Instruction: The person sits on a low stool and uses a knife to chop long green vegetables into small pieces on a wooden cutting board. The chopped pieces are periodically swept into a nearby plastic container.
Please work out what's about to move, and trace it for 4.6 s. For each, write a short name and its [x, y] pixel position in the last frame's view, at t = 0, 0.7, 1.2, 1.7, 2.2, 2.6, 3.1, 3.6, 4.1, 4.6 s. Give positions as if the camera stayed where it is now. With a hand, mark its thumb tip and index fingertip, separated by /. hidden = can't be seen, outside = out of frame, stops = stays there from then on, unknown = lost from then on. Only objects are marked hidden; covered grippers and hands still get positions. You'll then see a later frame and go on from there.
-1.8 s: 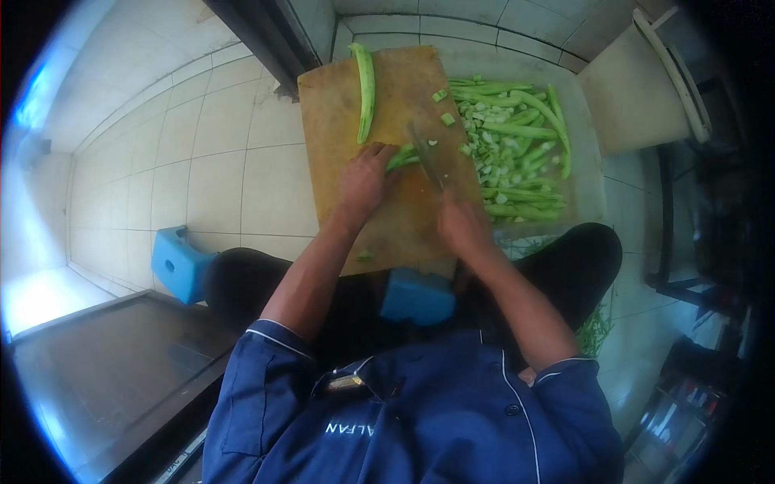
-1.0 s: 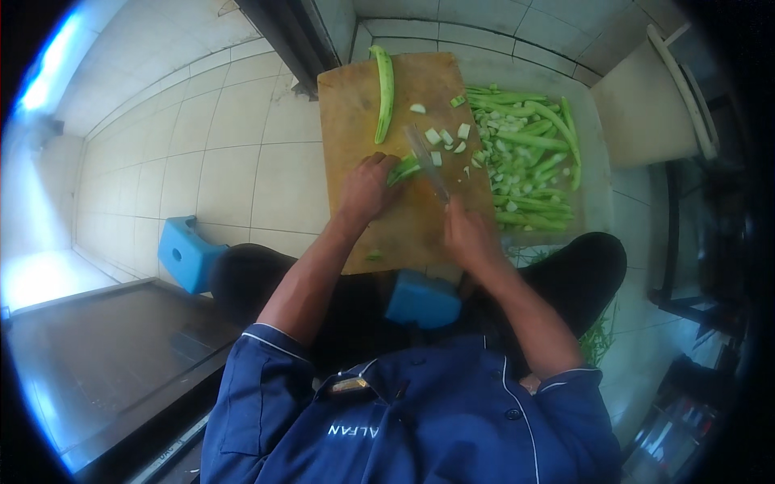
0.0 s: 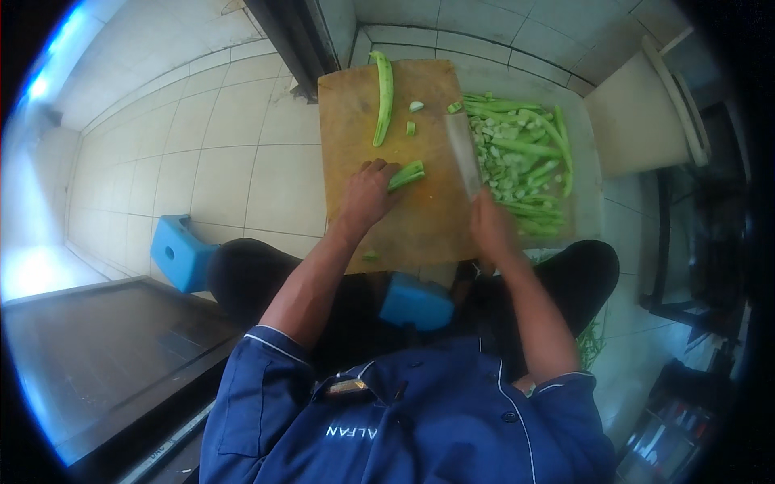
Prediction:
cleaver knife with wooden handle: [465, 159] [425, 181] [413, 192] [394, 200] [387, 207] [401, 186] [427, 140] [488, 123] [416, 124] [430, 117]
short split green gourd: [403, 177] [397, 179] [388, 186] [373, 190] [369, 189] [378, 165] hidden hidden hidden hidden
curved peeled green gourd: [385, 97] [385, 97] [385, 97] [385, 97] [385, 97] [385, 97] [390, 85] [406, 157] [408, 159] [394, 163]
left hand: [399, 191]/[398, 170] [394, 190]/[392, 173] [391, 195]/[385, 176] [374, 202]/[367, 189] [370, 202]/[359, 191] [373, 183]/[364, 169] [379, 116]/[367, 94] [400, 191]/[389, 168] [413, 181]/[392, 148] [398, 150]/[368, 121]
right hand: [475, 201]/[480, 199] [445, 223]/[450, 218] [435, 231]/[441, 227] [425, 240]/[429, 236] [419, 252]/[420, 242] [423, 229]/[423, 222] [436, 174]/[437, 172] [485, 151]/[488, 154] [433, 147]/[439, 150] [446, 140]/[451, 145]

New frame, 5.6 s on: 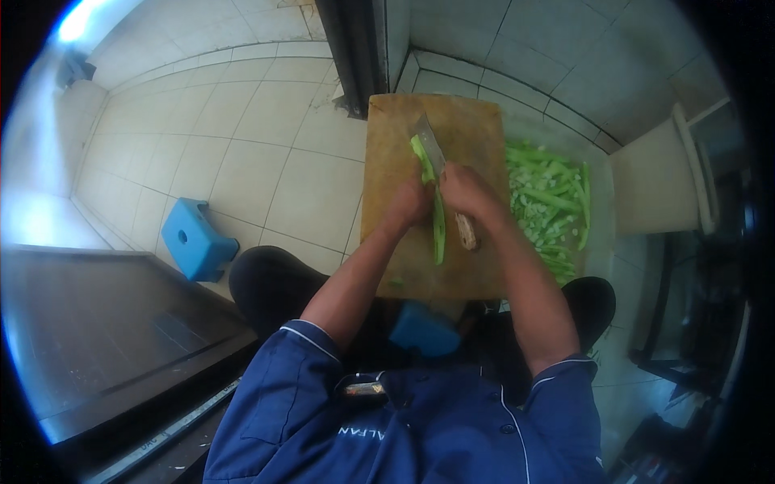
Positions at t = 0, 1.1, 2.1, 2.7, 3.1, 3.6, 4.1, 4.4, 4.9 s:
cleaver knife with wooden handle: [434, 150] [436, 180] [445, 207] [449, 243] [496, 284] [509, 191] [492, 198] stops
curved peeled green gourd: [436, 197] [439, 203] [438, 193] [443, 203] [451, 205] [429, 196] stops
left hand: [433, 185]/[410, 156] [428, 187]/[414, 159] [434, 184]/[414, 159] [433, 183]/[411, 155] [463, 201]/[425, 160] [437, 213]/[453, 183] [448, 207]/[458, 187] stops
right hand: [445, 174]/[449, 178] [448, 216]/[454, 208] [453, 250]/[458, 241] [456, 291]/[463, 289] [506, 320]/[501, 322] [511, 225]/[515, 225] [497, 238]/[502, 238] stops

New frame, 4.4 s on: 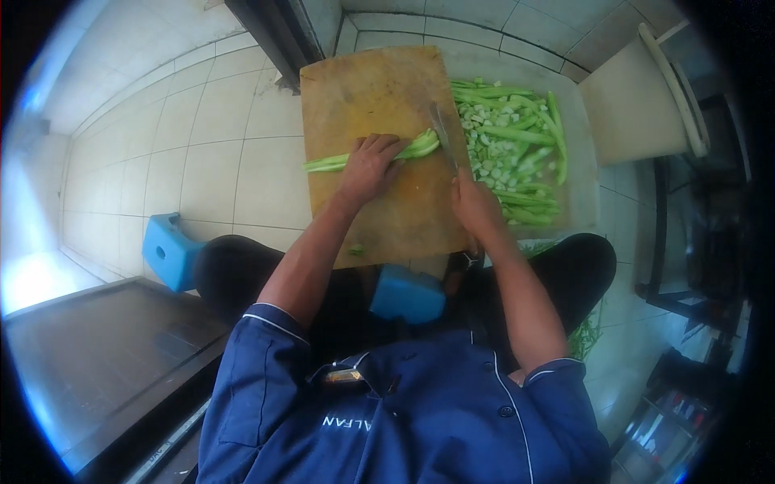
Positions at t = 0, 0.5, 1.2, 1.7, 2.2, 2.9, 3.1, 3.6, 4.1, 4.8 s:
cleaver knife with wooden handle: [446, 142] [439, 144] [431, 155] [422, 148] [423, 155] [416, 146] [411, 154] [453, 141] [422, 138] [412, 150]
left hand: [402, 164]/[408, 142] [399, 163]/[407, 142] [401, 159]/[403, 141] [398, 159]/[396, 140] [380, 164]/[379, 146] [388, 161]/[384, 146] [386, 160]/[381, 145] [367, 171]/[367, 149] [394, 161]/[391, 144] [374, 169]/[373, 149]
right hand: [457, 183]/[463, 183] [457, 184]/[464, 182] [448, 196]/[454, 195] [437, 200]/[446, 192] [436, 196]/[443, 190] [428, 199]/[435, 189] [424, 200]/[431, 192] [455, 180]/[461, 177] [437, 192]/[444, 188] [427, 200]/[432, 192]

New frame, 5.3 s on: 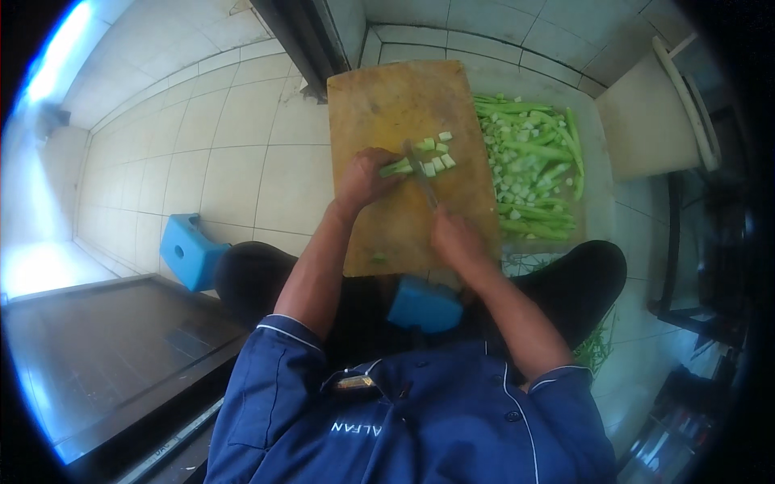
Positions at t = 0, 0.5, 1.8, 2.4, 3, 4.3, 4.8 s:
cleaver knife with wooden handle: [421, 177] [477, 149] [412, 180] [404, 180] [508, 135] [618, 132] [616, 130]
bunch of peeled green gourds: [536, 223] [536, 223] [536, 223] [536, 223] [536, 223] [520, 226] [549, 200]
left hand: [400, 178]/[399, 159] [402, 176]/[403, 159] [390, 179]/[389, 164] [376, 173]/[373, 161] [383, 151]/[380, 143] [545, 243]/[546, 221] [575, 200]/[580, 177]
right hand: [440, 221]/[445, 213] [478, 189]/[483, 186] [433, 224]/[439, 218] [424, 232]/[427, 222] [507, 168]/[509, 169] [620, 141]/[613, 140] [622, 142]/[610, 147]

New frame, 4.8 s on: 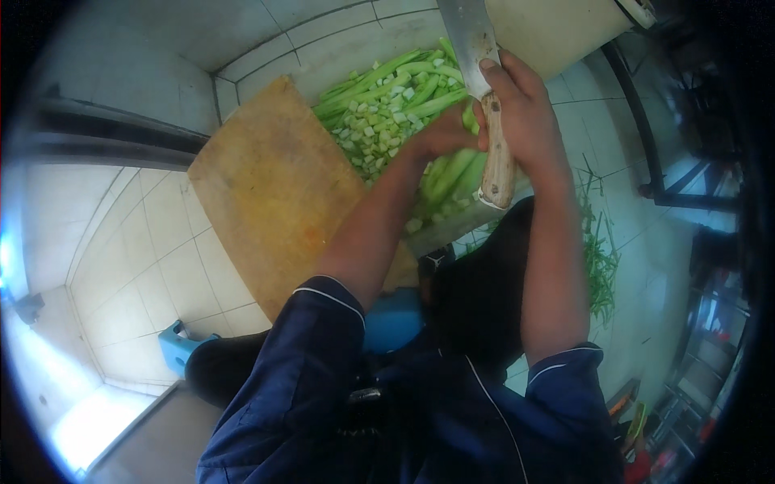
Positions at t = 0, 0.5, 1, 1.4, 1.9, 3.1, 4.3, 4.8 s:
cleaver knife with wooden handle: [473, 48] [519, 16] [492, 13] [429, 30] [334, 80] [323, 93] [273, 190] [258, 190]
bunch of peeled green gourds: [458, 160] [405, 93] [266, 167] [274, 160] [251, 173] stops
long peeled green gourd: hidden [394, 108] [258, 184] [261, 192] [255, 209] [256, 205] [292, 235] [295, 235]
left hand: [485, 148]/[485, 112] [401, 61]/[397, 54] [248, 131]/[229, 132] [245, 152]/[234, 154] [248, 208]/[255, 208] [257, 199]/[233, 187] [291, 232]/[259, 216] [291, 231]/[261, 214]
right hand: [490, 60]/[479, 76] [527, 42]/[505, 44] [493, 47]/[476, 54] [440, 73]/[429, 74] [363, 115]/[365, 114] [349, 123]/[357, 124] [294, 210]/[302, 202] [276, 208]/[288, 198]

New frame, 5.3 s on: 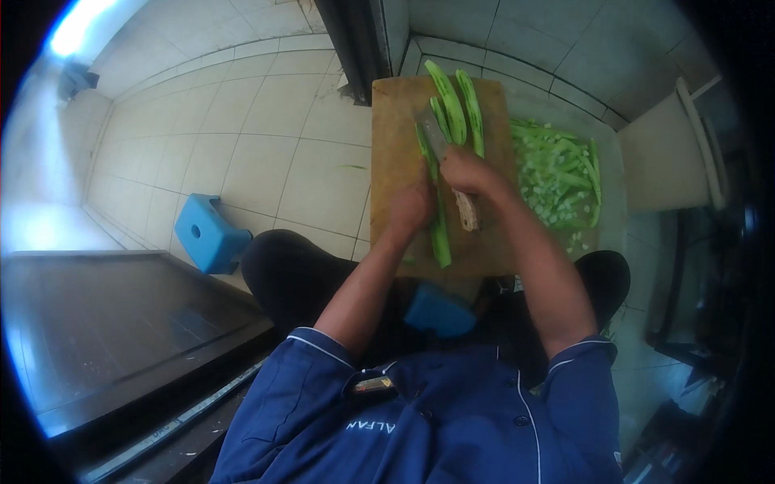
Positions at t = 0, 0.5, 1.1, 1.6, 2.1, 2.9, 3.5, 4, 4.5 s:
cleaver knife with wooden handle: [435, 137] [434, 141] [435, 153] [434, 163] [434, 160] [448, 194] [470, 234] [493, 286] [525, 203]
left hand: [434, 187]/[418, 157] [431, 185]/[418, 155] [433, 185]/[416, 154] [415, 160]/[414, 142] [431, 203]/[419, 186] [442, 201]/[430, 184] [453, 207]/[437, 186] [459, 191]/[431, 173] [446, 189]/[441, 140]
right hand: [444, 163]/[446, 165] [438, 169]/[444, 170] [442, 187]/[448, 180] [451, 202]/[453, 200] [445, 200]/[447, 196] [466, 236]/[471, 224] [486, 276]/[492, 264] [518, 315]/[526, 314] [541, 231]/[540, 226]

